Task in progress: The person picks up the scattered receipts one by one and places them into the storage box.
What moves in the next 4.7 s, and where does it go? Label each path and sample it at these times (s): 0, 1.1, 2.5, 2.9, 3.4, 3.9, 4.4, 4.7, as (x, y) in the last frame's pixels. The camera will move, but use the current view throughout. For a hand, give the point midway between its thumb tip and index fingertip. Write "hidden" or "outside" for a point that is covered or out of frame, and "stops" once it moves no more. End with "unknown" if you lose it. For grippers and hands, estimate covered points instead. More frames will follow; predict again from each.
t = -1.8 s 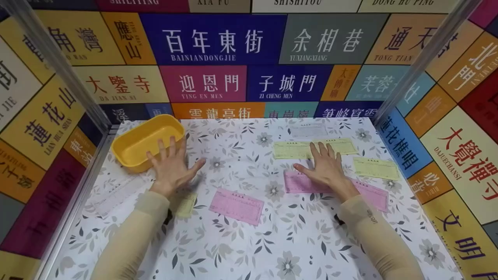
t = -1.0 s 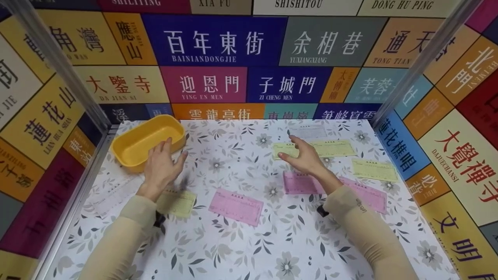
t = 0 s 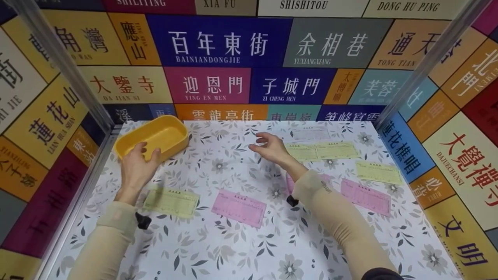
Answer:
yellow plastic storage box: (152, 140) (152, 140) (151, 141) (153, 141) (157, 142) (165, 144) (175, 144) (182, 145)
left hand: (158, 142) (127, 148) (128, 152) (129, 152) (134, 152) (141, 151) (149, 149) (156, 148)
right hand: (257, 137) (214, 128) (191, 128) (193, 129) (197, 131) (205, 134) (214, 136) (220, 137)

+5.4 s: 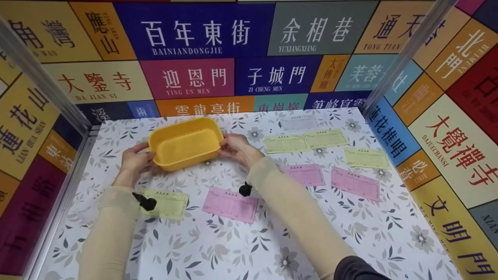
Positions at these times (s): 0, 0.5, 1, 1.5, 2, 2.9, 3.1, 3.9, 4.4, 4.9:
yellow plastic storage box: (185, 144) (200, 144) (212, 145) (221, 146) stops
left hand: (158, 145) (172, 143) (184, 142) (193, 142) stops
right hand: (225, 137) (239, 140) (250, 145) (259, 148) (276, 134) (315, 115) stops

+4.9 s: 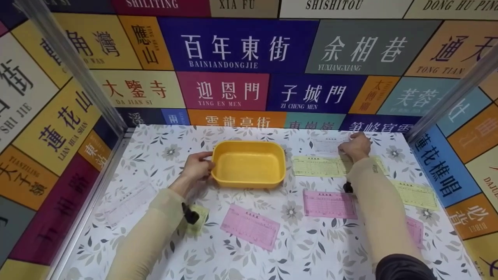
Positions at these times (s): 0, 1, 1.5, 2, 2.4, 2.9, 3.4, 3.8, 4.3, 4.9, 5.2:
white receipt: (331, 145) (330, 145) (335, 141) (342, 141) (340, 141) (318, 138) (284, 149) (261, 158) (251, 160) (246, 164) (248, 166)
right hand: (350, 139) (349, 141) (358, 137) (363, 137) (360, 136) (340, 135) (308, 145) (282, 153) (269, 154) (267, 157) (271, 154)

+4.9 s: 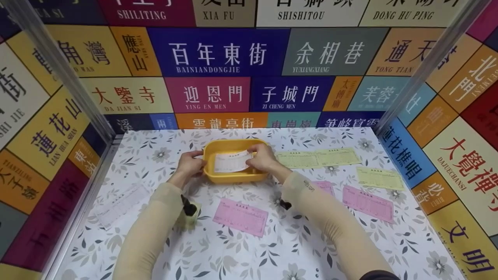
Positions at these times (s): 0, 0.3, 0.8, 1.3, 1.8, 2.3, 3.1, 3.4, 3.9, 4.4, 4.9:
right hand: (252, 152) (256, 149) (267, 143) (291, 140) (307, 144) (312, 151) (312, 151) (311, 150) (312, 152) (313, 153) (317, 148)

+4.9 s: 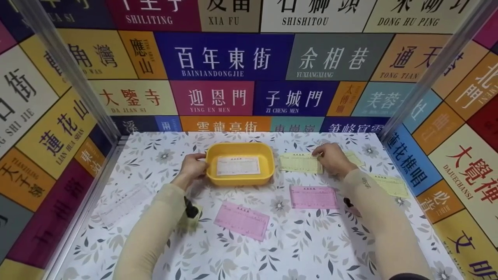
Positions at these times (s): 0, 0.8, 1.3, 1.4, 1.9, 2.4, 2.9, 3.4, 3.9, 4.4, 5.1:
yellow receipt: (301, 163) (298, 158) (298, 150) (295, 149) (278, 149) (263, 152) (247, 156) (237, 165) stops
right hand: (320, 153) (319, 147) (321, 141) (319, 140) (302, 139) (286, 141) (269, 145) (258, 151) (256, 153) (258, 148) (267, 144)

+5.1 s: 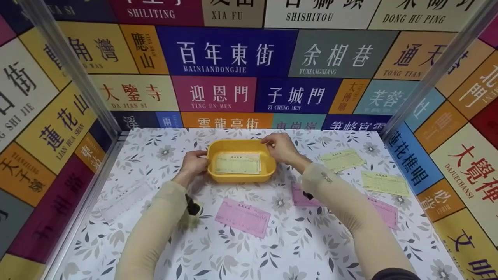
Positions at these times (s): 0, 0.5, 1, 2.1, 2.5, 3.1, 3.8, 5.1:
pink receipt: (304, 197) (304, 197) (304, 197) (304, 197) (304, 197) (313, 190) (312, 185) (304, 185)
right hand: (269, 141) (281, 142) (292, 148) (318, 181) (326, 184) (325, 180) (323, 180) (327, 175)

